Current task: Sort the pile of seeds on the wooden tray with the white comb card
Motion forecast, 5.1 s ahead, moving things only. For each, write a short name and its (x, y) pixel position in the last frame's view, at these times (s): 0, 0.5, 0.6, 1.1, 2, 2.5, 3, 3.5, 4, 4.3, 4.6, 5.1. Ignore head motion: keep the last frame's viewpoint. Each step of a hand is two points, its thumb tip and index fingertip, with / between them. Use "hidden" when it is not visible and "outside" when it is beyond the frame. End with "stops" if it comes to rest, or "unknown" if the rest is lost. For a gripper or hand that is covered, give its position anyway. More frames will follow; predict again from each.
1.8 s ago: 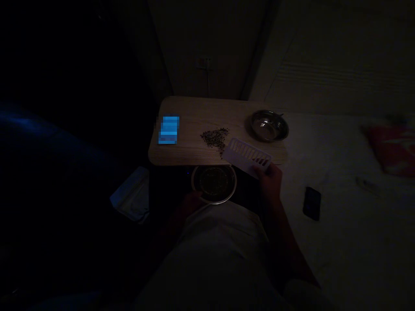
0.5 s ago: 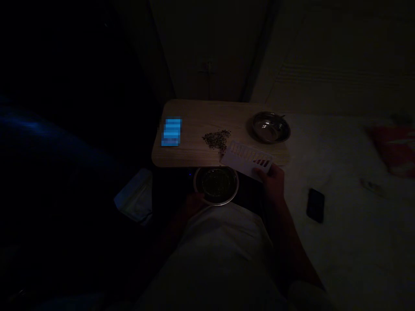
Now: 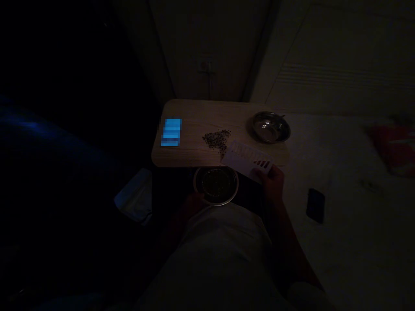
white comb card: (246, 161) (244, 161) (243, 161) (261, 157) (260, 156) (255, 153) (251, 156) (249, 155) (247, 157) stops
right hand: (256, 170)/(258, 165) (253, 171)/(255, 166) (252, 171)/(254, 167) (267, 167)/(269, 162) (265, 166)/(268, 163) (260, 164)/(262, 160) (257, 166)/(258, 162) (256, 166)/(257, 162) stops

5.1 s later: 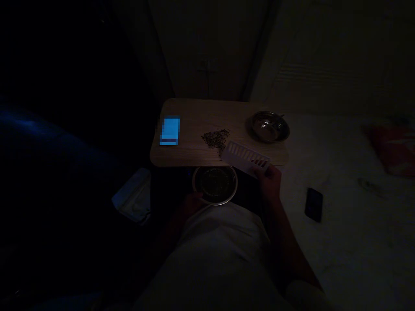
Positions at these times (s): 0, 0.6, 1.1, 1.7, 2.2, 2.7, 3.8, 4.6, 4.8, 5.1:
white comb card: (246, 159) (251, 156) (251, 156) (253, 150) (254, 153) (252, 155) (249, 158) (251, 157) (246, 159) (254, 157)
right hand: (253, 168)/(254, 164) (256, 167)/(259, 163) (255, 167)/(258, 164) (259, 160)/(261, 156) (261, 163)/(263, 158) (260, 164)/(262, 160) (257, 167)/(257, 161) (258, 167)/(261, 163) (253, 169)/(256, 164) (258, 166)/(261, 163)

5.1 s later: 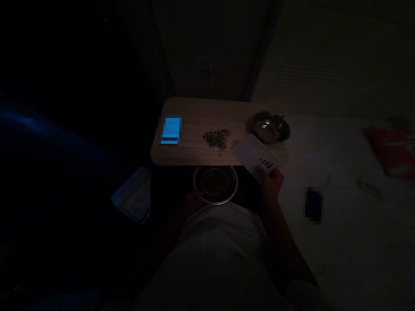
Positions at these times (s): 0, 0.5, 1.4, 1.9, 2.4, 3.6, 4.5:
white comb card: (255, 157) (253, 152) (250, 154) (249, 156) (248, 156) (240, 156) (237, 157)
right hand: (259, 167)/(261, 163) (258, 162)/(260, 159) (255, 165)/(257, 162) (256, 166)/(258, 163) (255, 166)/(256, 162) (249, 165)/(249, 161) (247, 166)/(246, 162)

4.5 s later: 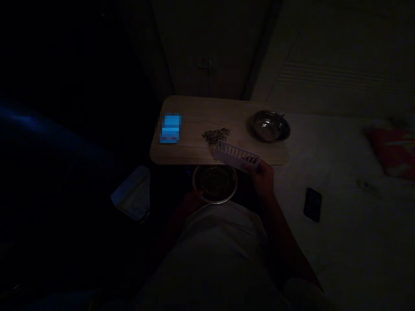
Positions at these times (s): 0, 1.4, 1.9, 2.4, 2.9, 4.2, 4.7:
white comb card: (236, 156) (247, 156) (245, 156) (244, 156) (242, 158) (231, 167) (253, 163)
right hand: (246, 165)/(245, 161) (255, 165)/(256, 162) (254, 165)/(254, 161) (252, 165)/(253, 161) (251, 167)/(251, 163) (235, 175)/(236, 172) (252, 169)/(255, 170)

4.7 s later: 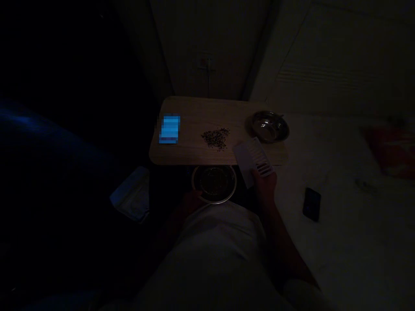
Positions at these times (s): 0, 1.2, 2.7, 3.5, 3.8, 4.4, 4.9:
white comb card: (252, 163) (254, 158) (245, 153) (241, 151) (242, 151) (241, 154) (245, 155)
right hand: (252, 169)/(254, 170) (252, 165)/(253, 167) (248, 163)/(253, 159) (248, 163)/(248, 158) (249, 163)/(249, 158) (250, 165)/(250, 161) (254, 165)/(254, 163)

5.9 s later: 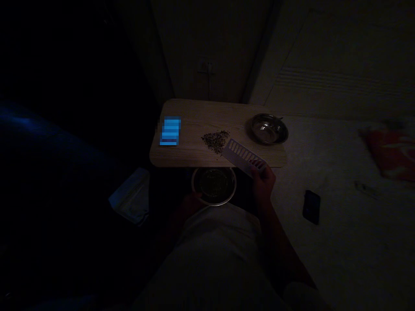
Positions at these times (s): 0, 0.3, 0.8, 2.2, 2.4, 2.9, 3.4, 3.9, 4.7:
white comb card: (244, 157) (243, 158) (241, 160) (236, 164) (241, 160) (243, 167) (245, 165) (249, 162) (253, 162)

